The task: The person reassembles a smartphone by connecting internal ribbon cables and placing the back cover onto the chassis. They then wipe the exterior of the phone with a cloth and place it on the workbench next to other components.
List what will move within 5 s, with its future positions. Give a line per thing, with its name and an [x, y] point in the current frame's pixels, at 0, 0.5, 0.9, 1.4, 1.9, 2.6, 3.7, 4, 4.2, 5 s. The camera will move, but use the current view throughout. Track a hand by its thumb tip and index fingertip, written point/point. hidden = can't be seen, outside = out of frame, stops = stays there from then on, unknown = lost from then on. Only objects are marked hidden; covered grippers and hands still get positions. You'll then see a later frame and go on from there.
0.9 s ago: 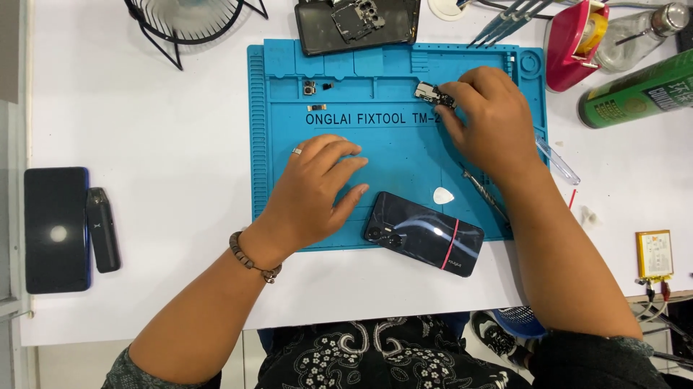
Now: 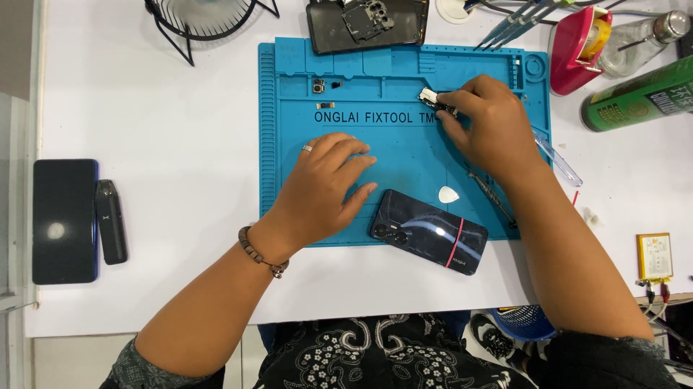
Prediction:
small black and silver phone module: [436, 100] [436, 97] [436, 97] [389, 101] [441, 100] [443, 96] [439, 88] stops
glossy dark blue smartphone: [429, 231] [429, 231] [429, 231] [429, 231] [429, 231] [429, 231] [435, 233] [441, 230] [428, 209] [381, 176]
pink rubber band: [456, 243] [456, 243] [456, 243] [456, 243] [456, 243] [456, 243] [462, 242] [465, 247] [447, 228] [394, 227]
left hand: [371, 185]/[373, 165] [373, 184]/[373, 164] [374, 184]/[373, 165] [372, 184]/[371, 163] [375, 186]/[375, 166] [374, 186]/[375, 166] [399, 247]/[421, 203] [409, 251]/[426, 191] [411, 235]/[396, 136] [381, 184]/[358, 119]
right hand: [447, 109]/[443, 100] [437, 110]/[441, 93] [439, 112]/[442, 94] [395, 109]/[397, 92] [445, 109]/[448, 93] [448, 110]/[449, 92] [450, 115]/[464, 88] [423, 266]/[424, 192] [419, 246]/[420, 171] [390, 207]/[386, 161]

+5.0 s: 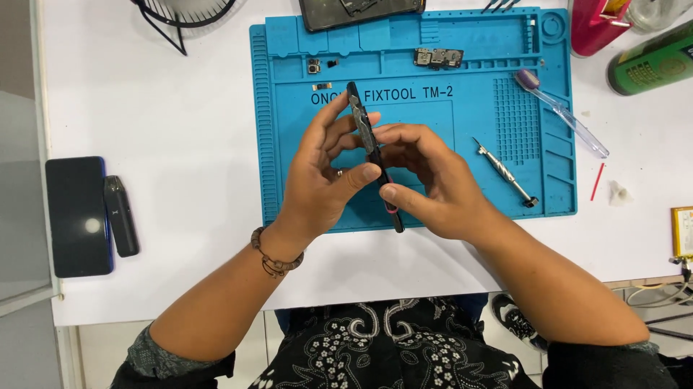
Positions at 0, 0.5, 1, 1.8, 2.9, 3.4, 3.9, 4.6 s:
glossy dark blue smartphone: [375, 157] [411, 139] [409, 139] [359, 140] [345, 143] [339, 147] [301, 122] [329, 131]
pink rubber band: [391, 210] [425, 184] [424, 184] [391, 181] [372, 191] [377, 212] [372, 248] [379, 222]
left hand: [373, 166]/[348, 97] [363, 167]/[351, 105] [364, 166]/[353, 107] [360, 156]/[343, 95] [343, 142]/[331, 93] [331, 136]/[318, 90] [271, 101]/[303, 87] [316, 122]/[287, 84]
right hand: [385, 190]/[380, 140] [452, 141]/[388, 131] [454, 140]/[390, 131] [396, 185]/[379, 156] [382, 189]/[379, 186] [391, 212]/[391, 215] [388, 225]/[385, 235] [376, 198]/[376, 144]

